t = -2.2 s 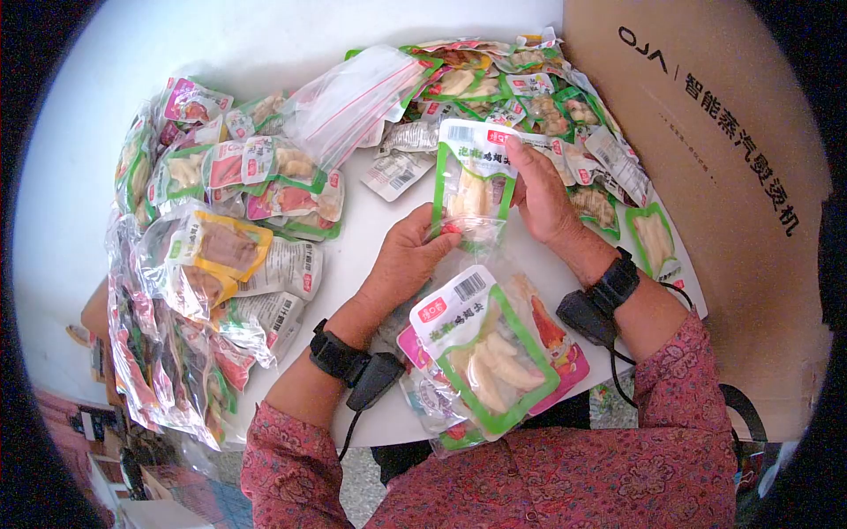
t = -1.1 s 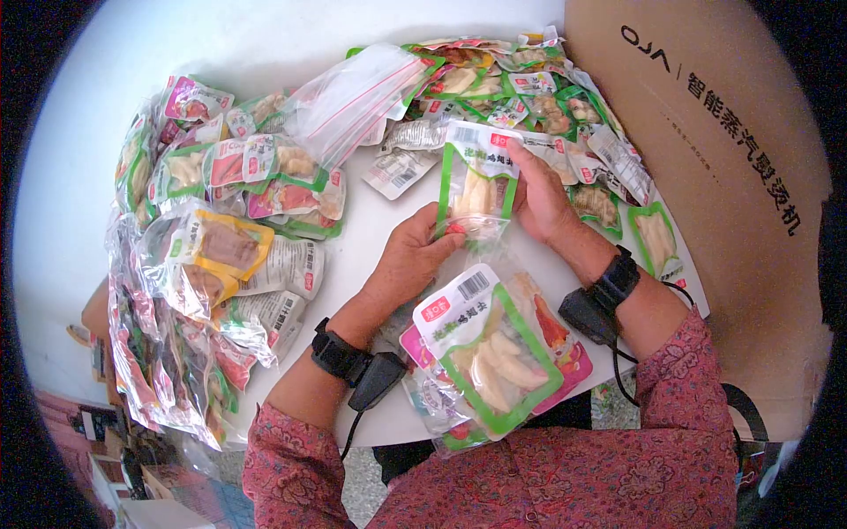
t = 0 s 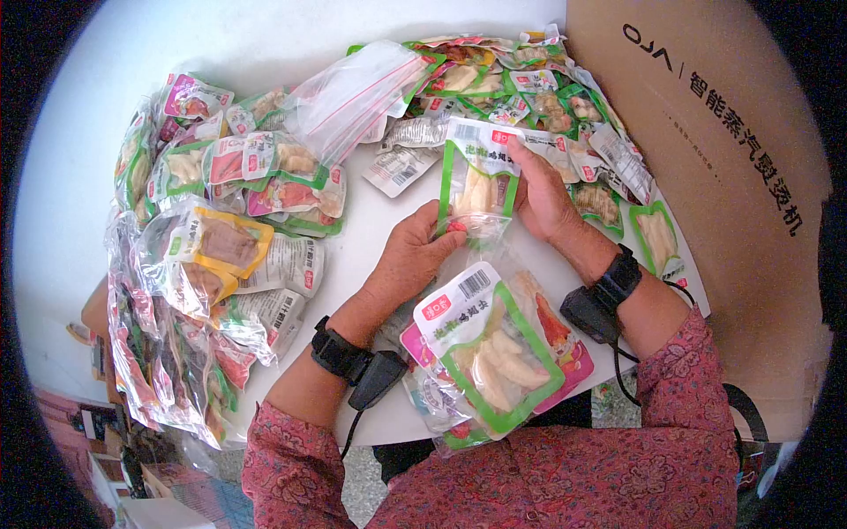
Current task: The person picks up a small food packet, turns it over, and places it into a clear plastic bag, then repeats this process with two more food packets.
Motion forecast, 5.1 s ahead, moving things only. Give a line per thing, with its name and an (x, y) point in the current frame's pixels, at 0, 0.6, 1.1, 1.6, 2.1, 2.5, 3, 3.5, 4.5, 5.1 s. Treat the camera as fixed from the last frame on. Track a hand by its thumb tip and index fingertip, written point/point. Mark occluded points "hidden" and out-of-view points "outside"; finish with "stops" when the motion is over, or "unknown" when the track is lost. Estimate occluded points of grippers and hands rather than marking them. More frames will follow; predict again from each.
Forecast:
clear zip bag of food packets: (492, 341) (493, 341) (493, 340) (494, 341) (494, 341) (494, 340) (493, 338) (492, 336) (467, 323) (458, 323)
green-edged chicken wing tip packet: (480, 177) (480, 177) (481, 177) (482, 178) (481, 177) (481, 177) (475, 176) (471, 175) (400, 270) (419, 273)
right hand: (514, 139)/(483, 146) (513, 141)/(485, 147) (518, 136)/(486, 144) (528, 131)/(488, 139) (526, 131)/(486, 142) (517, 137)/(492, 149) (510, 145)/(489, 151) (493, 160)/(487, 147) (388, 186)/(382, 176) (433, 217)/(404, 192)

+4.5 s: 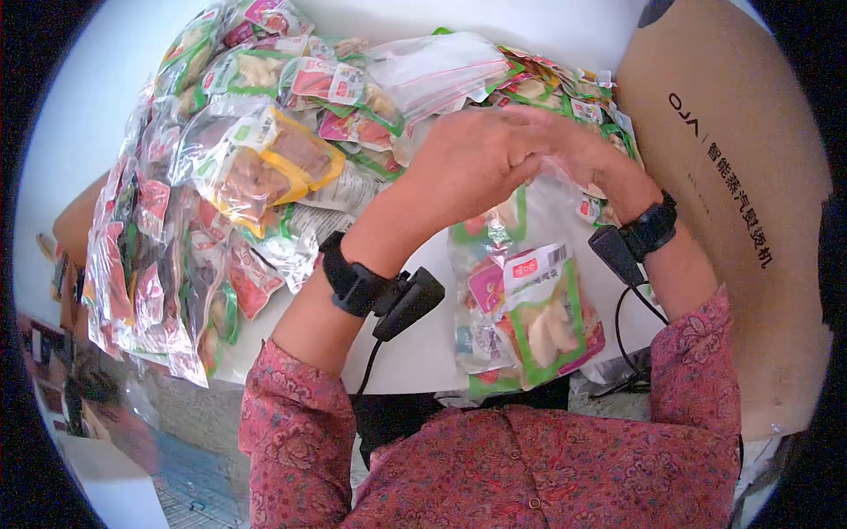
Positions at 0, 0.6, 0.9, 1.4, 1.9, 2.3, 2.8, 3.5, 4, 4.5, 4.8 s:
clear zip bag of food packets: (525, 280) (524, 276) (524, 273) (524, 288) (522, 279) (521, 290) (519, 289) (517, 300) stops
green-edged chicken wing tip packet: (490, 218) (499, 227) (522, 216) (521, 239) (514, 243) (514, 232) (513, 229) hidden hidden hidden hidden
green-edged chicken wing tip packet: (657, 257) (657, 257) (657, 257) (657, 257) (657, 257) (657, 257) (650, 265) (551, 140) (516, 144) (516, 160) (513, 157)
left hand: (542, 161)/(546, 148) (540, 148)/(536, 133) (531, 142)/(525, 134) (536, 150)/(527, 140) (546, 152)/(534, 144) (524, 162)/(520, 157) (527, 148)/(527, 154) (554, 144)/(551, 140) (508, 145)/(512, 143) (498, 142)/(509, 144) (495, 136)/(506, 138)
right hand: (510, 146)/(495, 138) (531, 182)/(507, 157) (537, 195)/(509, 164) (507, 218)/(503, 213) (535, 194)/(517, 189) (651, 208)/(656, 199) (653, 294)/(657, 254) (590, 111)/(593, 81) (529, 138)/(515, 126) (528, 136)/(513, 141) (528, 140)/(513, 143)

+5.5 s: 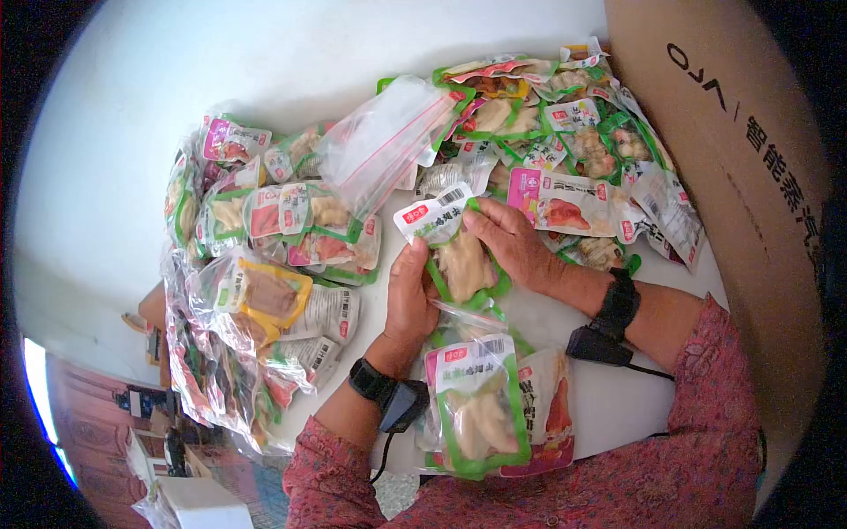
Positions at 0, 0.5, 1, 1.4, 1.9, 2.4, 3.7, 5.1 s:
green-edged chicken wing tip packet: (455, 246) (460, 253) (464, 251) (464, 250) (468, 248) (469, 253) (480, 220) (465, 210)
left hand: (420, 240)/(443, 224) (431, 243)/(446, 229) (424, 242)/(448, 228) (428, 241)/(451, 226) (434, 245)/(450, 230) (435, 244)/(451, 227) (475, 268)/(481, 244) (457, 269)/(455, 230)
right hand: (467, 217)/(460, 222) (467, 220)/(461, 223) (479, 211)/(467, 210) (483, 197)/(466, 211) (467, 224)/(453, 207) (476, 203)/(457, 207) (495, 174)/(478, 177) unknown

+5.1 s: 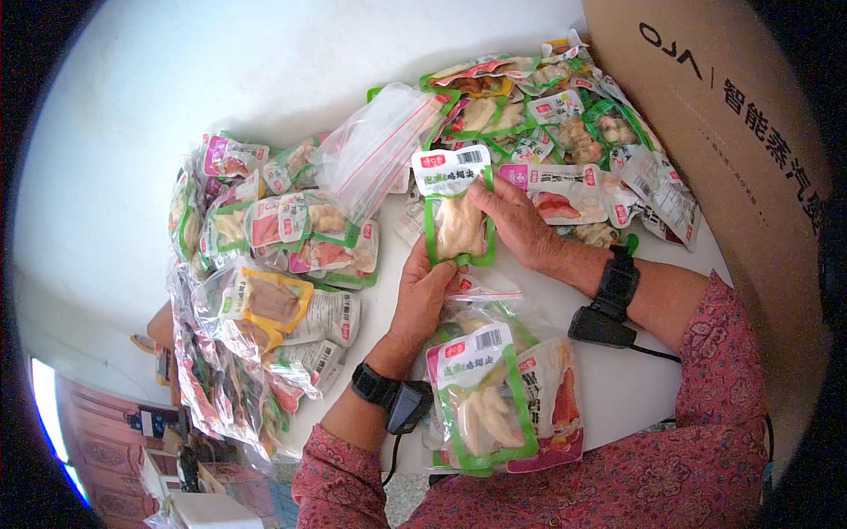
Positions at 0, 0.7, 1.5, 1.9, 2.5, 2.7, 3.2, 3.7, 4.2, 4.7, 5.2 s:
green-edged chicken wing tip packet: (455, 206) (412, 198) (464, 194) (459, 195) (457, 198) (457, 198) (456, 197) (458, 196) (458, 197) (462, 207) (461, 248)
left hand: (452, 264)/(448, 226) (430, 249)/(417, 224) (433, 244)/(423, 226) (441, 244)/(449, 244) (449, 246)/(454, 240) (448, 245)/(454, 237) (451, 246)/(455, 237) (453, 249)/(455, 233) (453, 249)/(452, 231) (464, 279)/(454, 256) (465, 264)/(456, 269)

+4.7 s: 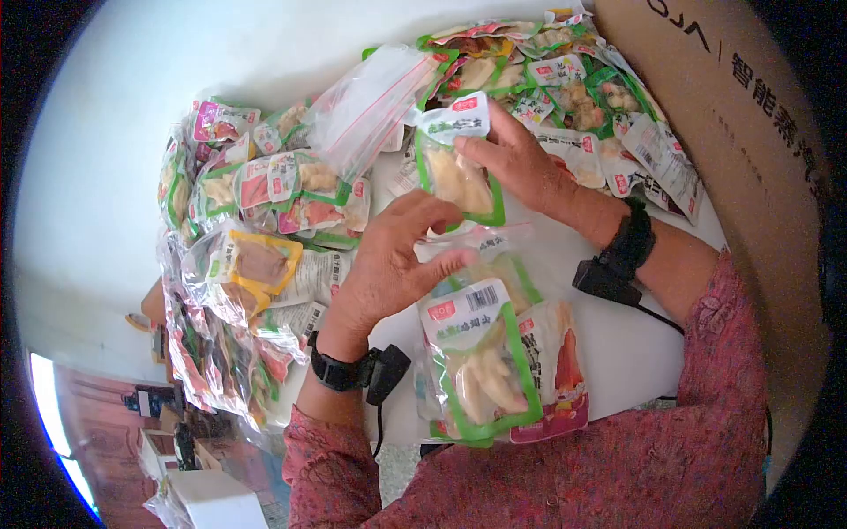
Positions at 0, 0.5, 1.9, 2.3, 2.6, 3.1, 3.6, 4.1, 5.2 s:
clear zip bag of food packets: (500, 341) (508, 334) (500, 347) (503, 339) (492, 347) (329, 446) (219, 496) (307, 428) (308, 527)
green-edged chicken wing tip packet: (458, 161) (456, 205) (470, 286) (478, 265) (462, 280) (298, 344) (234, 398) (321, 367) hidden
left hand: (459, 233)/(449, 209) (460, 219)/(450, 224) (466, 213)/(455, 220) (451, 210)/(442, 219) (414, 218)/(404, 221) (250, 431)/(225, 409) (134, 393)/(132, 387) (188, 351)/(197, 337) (240, 474)/(236, 457)
right hand: (459, 139)/(453, 125) (465, 231)/(460, 229) (511, 274)/(502, 262) (483, 207)/(480, 203) (462, 227)/(461, 219) (439, 245)/(384, 191) (155, 134)/(147, 114) (333, 113)/(290, 102) (399, 423)/(420, 386)

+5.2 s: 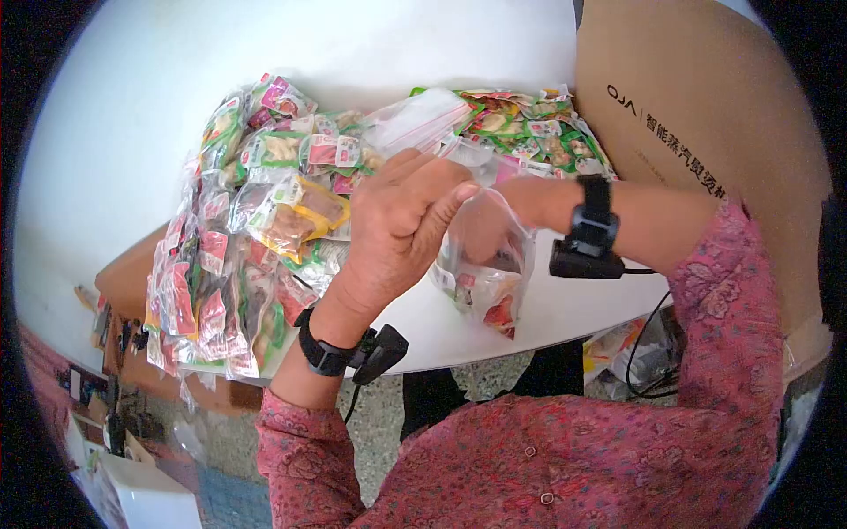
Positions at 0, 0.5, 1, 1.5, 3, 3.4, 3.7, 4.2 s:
clear zip bag of food packets: (483, 251) (490, 252) (498, 238) (479, 249) (504, 253) stops
pink and white snack packet: (537, 172) (537, 172) (537, 172) (537, 172) (467, 152) (451, 152) (451, 158) (462, 160)
left hand: (468, 187)/(454, 190) (470, 183)/(458, 188) (519, 123)/(506, 140) (468, 194)/(467, 203) (473, 176)/(476, 173) (457, 175)/(458, 167) (464, 177)/(466, 173) (472, 173)/(466, 167)
right hand: (475, 273)/(481, 259) (529, 179)/(508, 111) (524, 244)/(494, 233) (505, 242)/(498, 250) (482, 165)/(474, 160) (485, 168)/(478, 174) (485, 169)/(482, 176) (485, 170)/(482, 164)

